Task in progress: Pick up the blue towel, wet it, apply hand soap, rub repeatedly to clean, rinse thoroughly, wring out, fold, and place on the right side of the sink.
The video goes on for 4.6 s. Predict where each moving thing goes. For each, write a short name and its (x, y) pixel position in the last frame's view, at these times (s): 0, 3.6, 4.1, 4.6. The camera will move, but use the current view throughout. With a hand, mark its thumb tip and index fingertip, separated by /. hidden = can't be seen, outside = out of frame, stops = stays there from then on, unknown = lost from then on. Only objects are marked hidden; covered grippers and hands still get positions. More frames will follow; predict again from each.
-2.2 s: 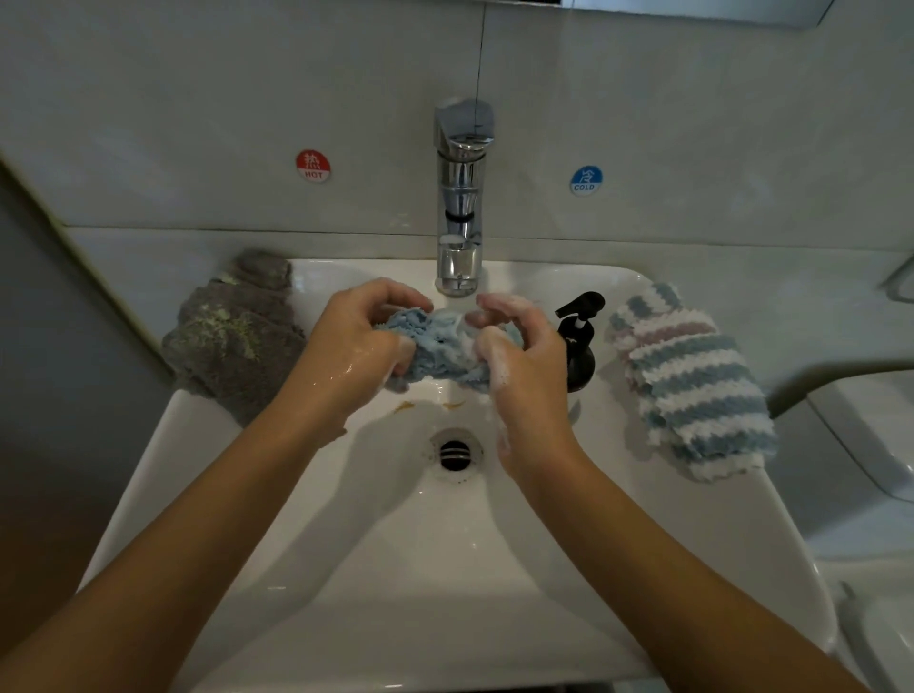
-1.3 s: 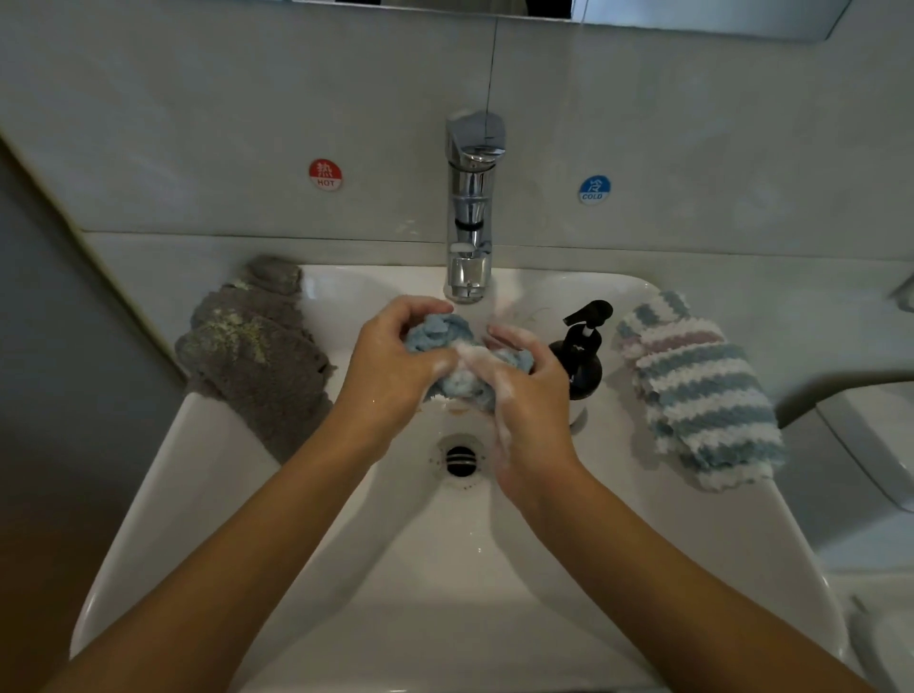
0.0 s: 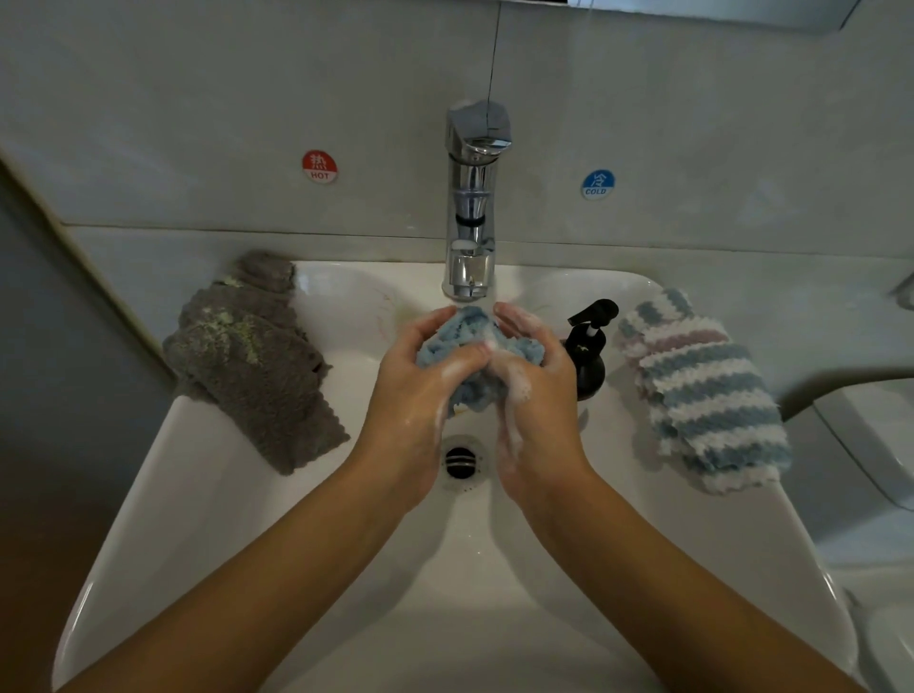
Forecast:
blue towel: (474, 350) (462, 359) (500, 395) (481, 388)
left hand: (486, 347)/(467, 308) (467, 339)/(503, 353) (471, 330)/(532, 332) (501, 347)/(490, 350)

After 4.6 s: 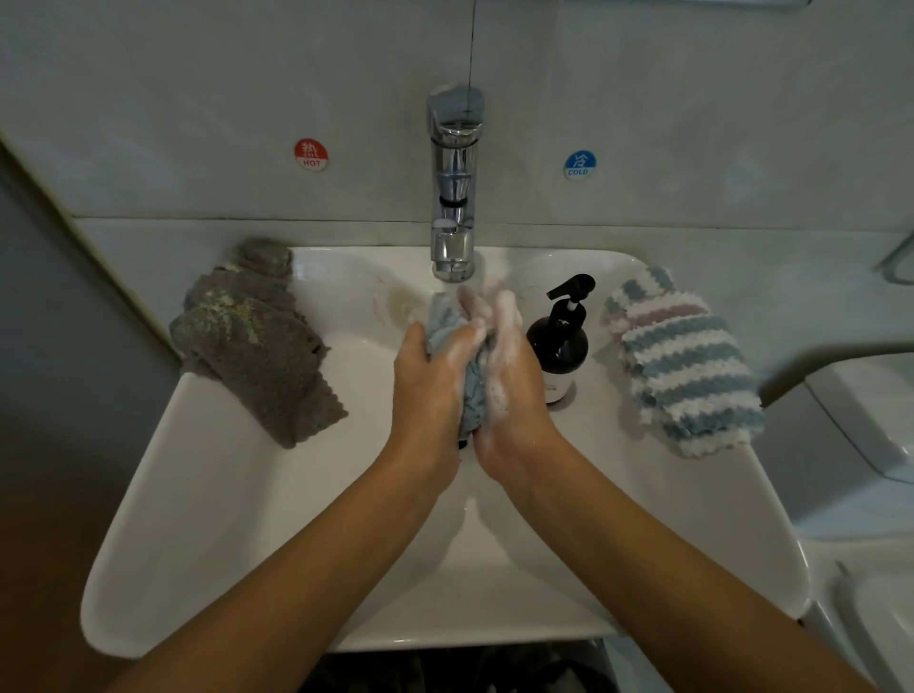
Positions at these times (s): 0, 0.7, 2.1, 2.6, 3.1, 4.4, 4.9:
blue towel: (466, 360) (457, 339) (448, 345) (446, 361) (470, 344) (472, 311) (452, 322)
left hand: (483, 320)/(474, 325) (424, 307)/(414, 295) (441, 300)/(461, 306) (419, 302)/(457, 319) (468, 341)/(470, 320) (468, 336)/(486, 327) unknown
right hand: (477, 298)/(426, 294) (483, 313)/(477, 309) (463, 325)/(429, 341) (460, 333)/(436, 332) (478, 354)/(458, 314) (469, 309)/(451, 325) (457, 338)/(425, 339)

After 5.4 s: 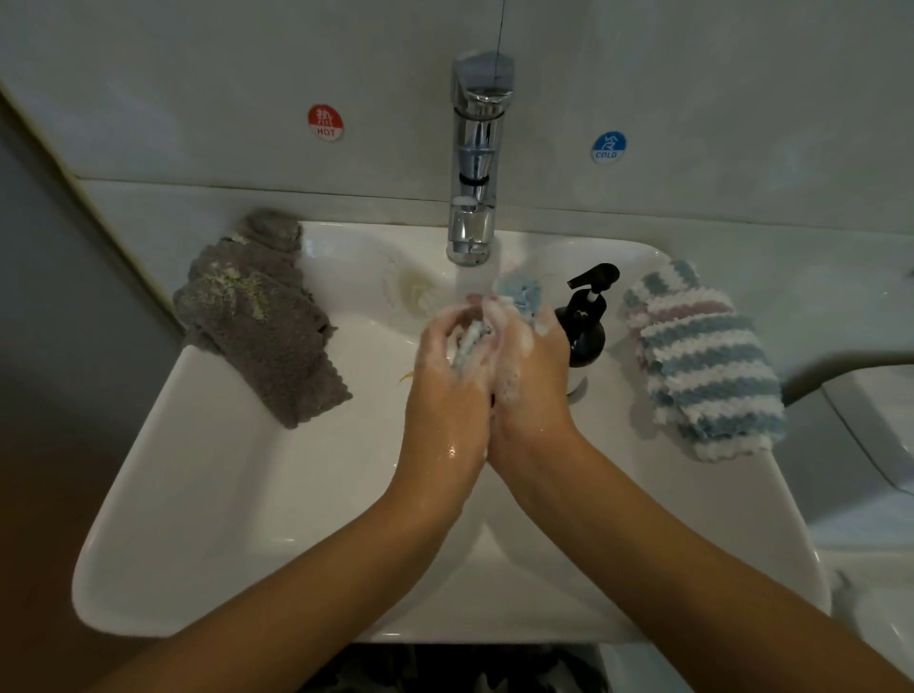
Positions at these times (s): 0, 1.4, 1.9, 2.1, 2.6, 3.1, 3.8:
blue towel: (486, 326) (457, 306) (477, 302) (485, 300) (503, 296) (465, 352) (459, 320)
left hand: (479, 321)/(472, 298) (434, 282)/(456, 277) unknown
right hand: (480, 306)/(476, 301) (449, 319)/(415, 318) unknown

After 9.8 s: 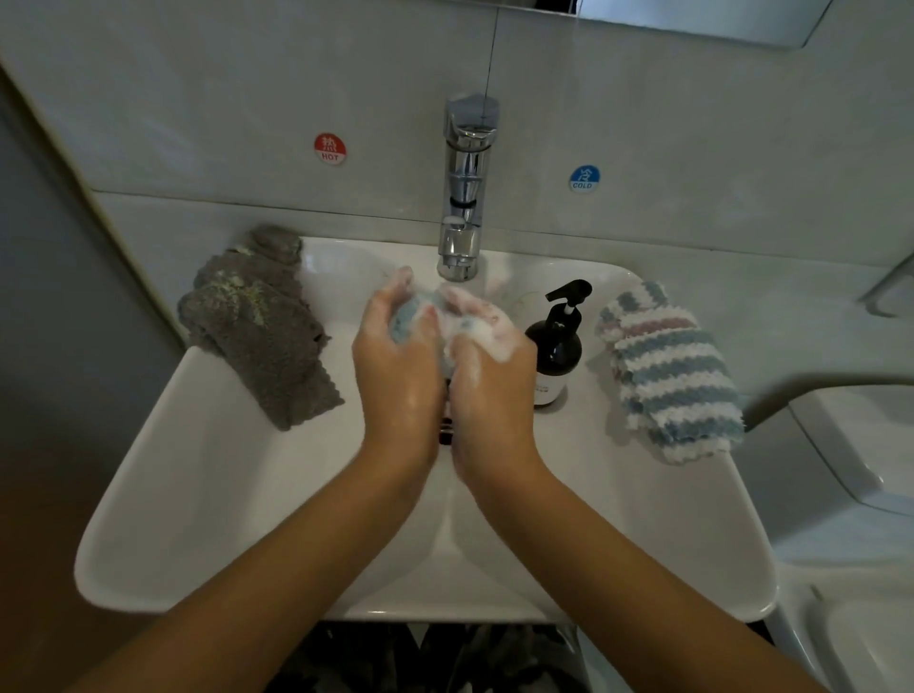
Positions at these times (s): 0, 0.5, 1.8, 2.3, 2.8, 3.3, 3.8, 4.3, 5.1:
blue towel: (428, 323) (441, 331) (451, 335) (455, 342) (458, 348) (425, 328) (413, 310) (432, 318) (456, 336)
left hand: (418, 310)/(406, 265) (442, 318)/(456, 309) (463, 314)/(454, 293) (471, 320)/(461, 304) (481, 326)/(466, 311) (446, 301)/(441, 297) (425, 294)/(437, 306) (446, 297)/(452, 317) (451, 302)/(437, 302)
right hand: (443, 334)/(432, 289) (443, 343)/(419, 334) (467, 116)/(479, 130) (469, 82)/(466, 105) (470, 78)/(480, 83) (455, 305)/(442, 319) (420, 283)/(408, 314) (452, 313)/(432, 332) (462, 306)/(458, 310)

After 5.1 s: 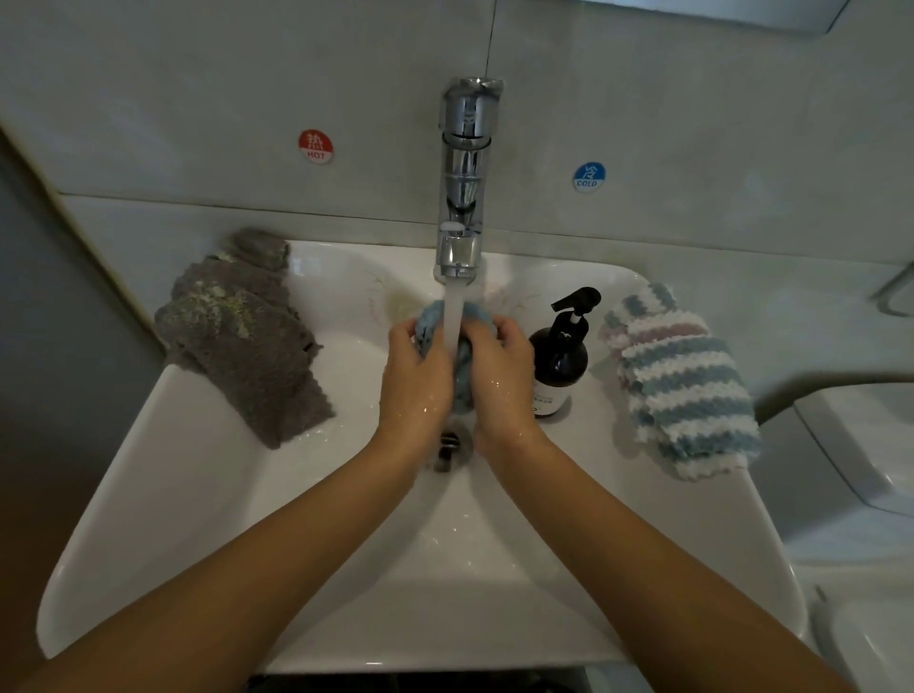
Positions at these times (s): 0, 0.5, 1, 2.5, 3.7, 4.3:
blue towel: (456, 347) (450, 360) (460, 353) (447, 325) (470, 335) (453, 323)
left hand: (449, 312)/(434, 311) (434, 287)/(454, 317) (447, 315)/(441, 293) (435, 336)/(443, 303) (442, 305)/(454, 333) (449, 303)/(435, 293)
right hand: (462, 315)/(457, 319) (440, 303)/(420, 321) (470, 305)/(451, 319) (448, 279)/(449, 288) (445, 296)/(440, 322) (456, 291)/(469, 281)

